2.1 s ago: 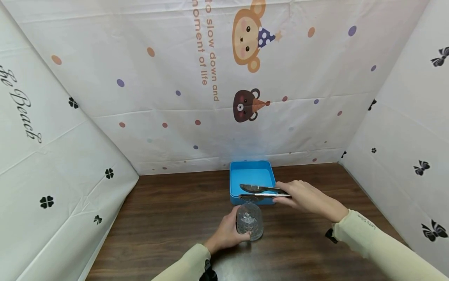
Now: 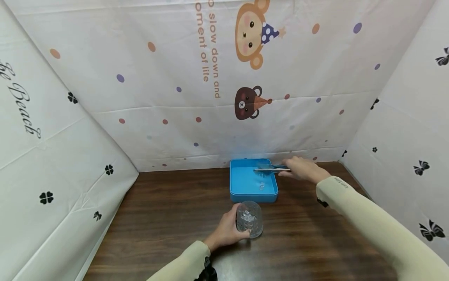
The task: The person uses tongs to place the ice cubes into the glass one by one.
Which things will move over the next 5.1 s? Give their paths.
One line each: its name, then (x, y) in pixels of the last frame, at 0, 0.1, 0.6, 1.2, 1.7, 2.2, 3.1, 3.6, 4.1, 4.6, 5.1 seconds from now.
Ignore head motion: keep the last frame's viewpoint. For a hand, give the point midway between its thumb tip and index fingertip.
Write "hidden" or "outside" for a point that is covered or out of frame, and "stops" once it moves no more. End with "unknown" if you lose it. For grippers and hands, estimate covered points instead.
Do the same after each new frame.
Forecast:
metal tongs: (274, 169) (273, 170) (273, 174) (273, 175) (273, 176) (273, 176) (269, 166) (268, 168) (266, 173) (267, 191) (268, 199)
clear ice cube: (262, 184) (262, 184) (262, 184) (262, 184) (262, 184) (263, 184) (257, 171) (256, 173) (252, 179) (250, 197) (250, 206)
right hand: (283, 172) (283, 174) (283, 180) (283, 181) (282, 182) (282, 182) (279, 174) (280, 175) (281, 180) (282, 198) (281, 208)

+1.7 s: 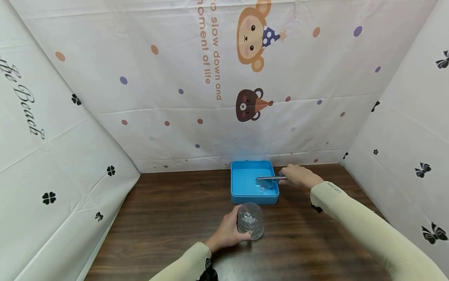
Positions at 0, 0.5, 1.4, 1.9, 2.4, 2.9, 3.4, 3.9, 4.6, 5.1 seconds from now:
metal tongs: (274, 178) (274, 178) (270, 168) (269, 170) (267, 175) (268, 192) (269, 201) (268, 203) (269, 198) (271, 186)
clear ice cube: (263, 186) (264, 186) (258, 172) (257, 174) (253, 180) (251, 198) (251, 207) (250, 211) (253, 214) (253, 214)
right hand: (283, 184) (283, 183) (281, 175) (281, 177) (282, 182) (283, 199) (283, 209) (282, 212) (279, 206) (280, 191)

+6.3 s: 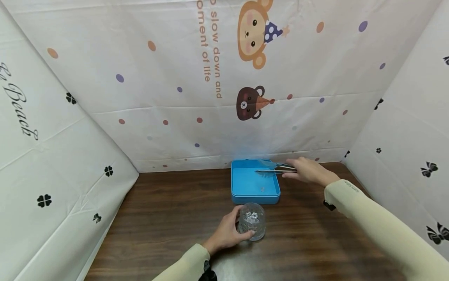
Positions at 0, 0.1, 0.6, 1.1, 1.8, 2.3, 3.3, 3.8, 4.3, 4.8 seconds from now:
metal tongs: (279, 168) (278, 168) (278, 168) (276, 174) (275, 181) (275, 181) (275, 181) (275, 180) (274, 172) (275, 171)
clear ice cube: (264, 189) (264, 189) (264, 189) (264, 189) (264, 189) (263, 188) (264, 189) (264, 186) (261, 176) (261, 174)
right hand: (287, 170) (286, 170) (285, 171) (284, 176) (283, 182) (283, 183) (283, 185) (283, 182) (284, 180) (288, 179)

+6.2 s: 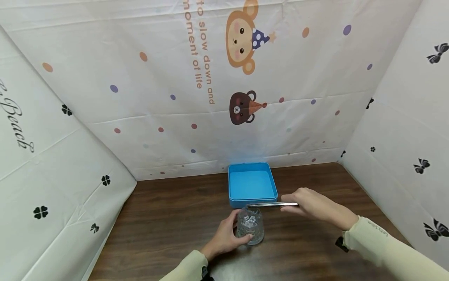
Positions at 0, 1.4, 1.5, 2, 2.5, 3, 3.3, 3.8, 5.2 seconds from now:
metal tongs: (274, 205) (270, 208) (271, 207) (285, 187) (304, 181) (318, 179) (322, 180) (324, 181) (325, 186)
clear textured glass: (250, 226) (250, 226) (250, 226) (250, 226) (250, 225) (249, 226) (249, 226) (249, 226) (235, 228)
clear ice cube: (255, 212) (250, 222) hidden hidden hidden hidden hidden hidden hidden
left hand: (251, 224) (251, 224) (251, 224) (251, 224) (251, 225) (250, 226) (250, 226) (250, 226) (235, 228)
right hand: (288, 212) (282, 216) (282, 214) (296, 196) (314, 188) (330, 186) (336, 187) (336, 187) (332, 187)

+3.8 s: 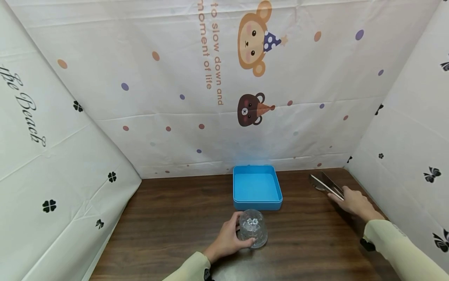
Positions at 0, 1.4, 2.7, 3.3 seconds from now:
clear textured glass: (253, 229) (239, 230) (201, 198) (201, 192)
left hand: (254, 228) (239, 230) (198, 198) (199, 190)
right hand: (342, 193) (338, 193) (325, 186) (326, 188)

